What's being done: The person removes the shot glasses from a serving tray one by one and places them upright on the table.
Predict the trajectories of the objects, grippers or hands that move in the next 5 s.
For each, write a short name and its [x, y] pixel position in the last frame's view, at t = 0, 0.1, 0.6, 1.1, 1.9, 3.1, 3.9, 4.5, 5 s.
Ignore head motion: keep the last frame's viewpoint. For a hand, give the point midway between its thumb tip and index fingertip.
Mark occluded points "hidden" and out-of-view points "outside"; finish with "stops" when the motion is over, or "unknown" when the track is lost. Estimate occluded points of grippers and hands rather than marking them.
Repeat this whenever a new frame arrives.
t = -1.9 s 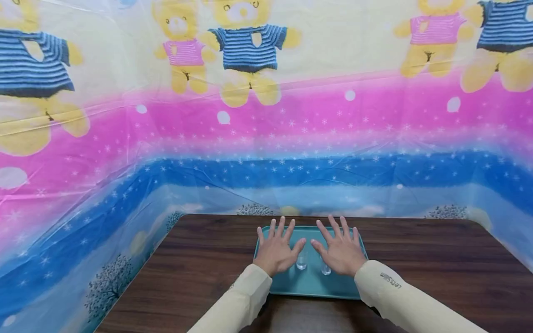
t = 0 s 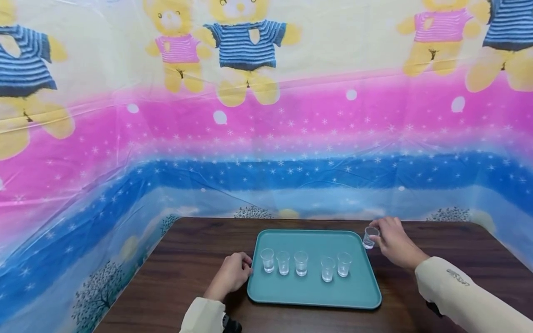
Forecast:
clear shot glass: [343, 265] [343, 265] [343, 265] [343, 265] [343, 265] [348, 257] [374, 245] stops
right hand: [359, 228] [360, 227] [360, 226] [357, 226] [337, 248] [340, 247] [365, 236] [364, 236] [344, 241]

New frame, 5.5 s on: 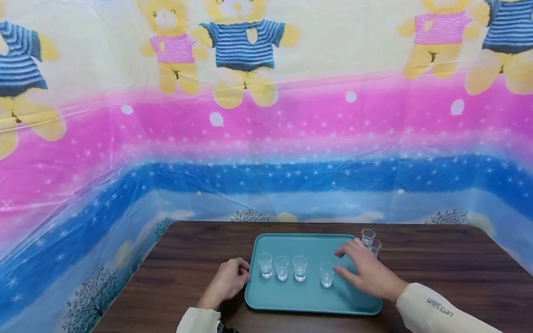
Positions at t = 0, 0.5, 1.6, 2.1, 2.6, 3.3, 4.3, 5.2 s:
clear shot glass: [327, 275] [327, 275] [369, 258] [380, 260] stops
clear shot glass: [300, 268] [300, 268] [300, 268] [300, 268] [300, 268] [300, 268] [302, 271] [342, 263]
right hand: [325, 257] [319, 264] [358, 249] [369, 251] [368, 250] [346, 251] [295, 260] [332, 253]

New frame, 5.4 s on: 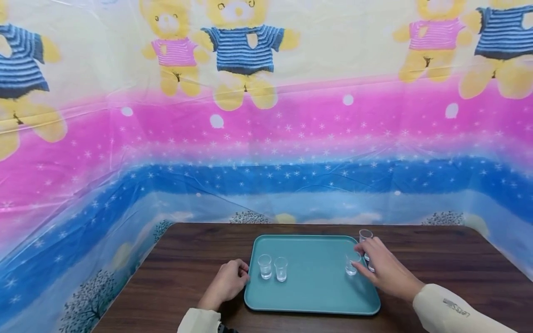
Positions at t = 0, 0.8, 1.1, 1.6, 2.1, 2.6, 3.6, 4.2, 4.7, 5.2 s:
clear shot glass: [352, 264] [383, 269] stops
clear shot glass: [281, 269] [281, 269] [281, 269] [281, 269] [281, 269] [281, 269] [281, 268] [301, 266] [338, 264] [364, 270]
right hand: [342, 253] [373, 259] [371, 259] [357, 252] [329, 253] [297, 253] [275, 259] [295, 258] [330, 256] [357, 260]

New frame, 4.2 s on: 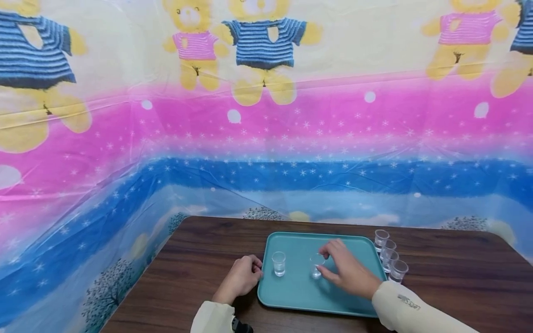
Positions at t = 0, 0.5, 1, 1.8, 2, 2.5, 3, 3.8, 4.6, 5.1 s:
clear shot glass: [316, 265] [355, 265] [382, 273] [406, 286] stops
right hand: [310, 257] [346, 256] [374, 262] [395, 275] [393, 275] [392, 270] [364, 260] [325, 253] [294, 254] [274, 253]

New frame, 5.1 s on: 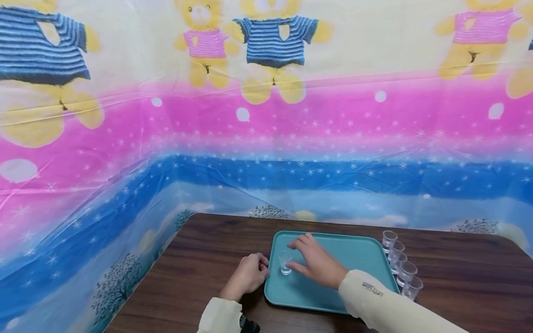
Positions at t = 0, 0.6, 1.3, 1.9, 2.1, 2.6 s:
clear shot glass: [286, 262] [288, 264] [318, 267] [353, 270] [364, 271] hidden
right hand: [281, 251] [278, 254] [309, 257] [341, 259] [352, 260] unknown

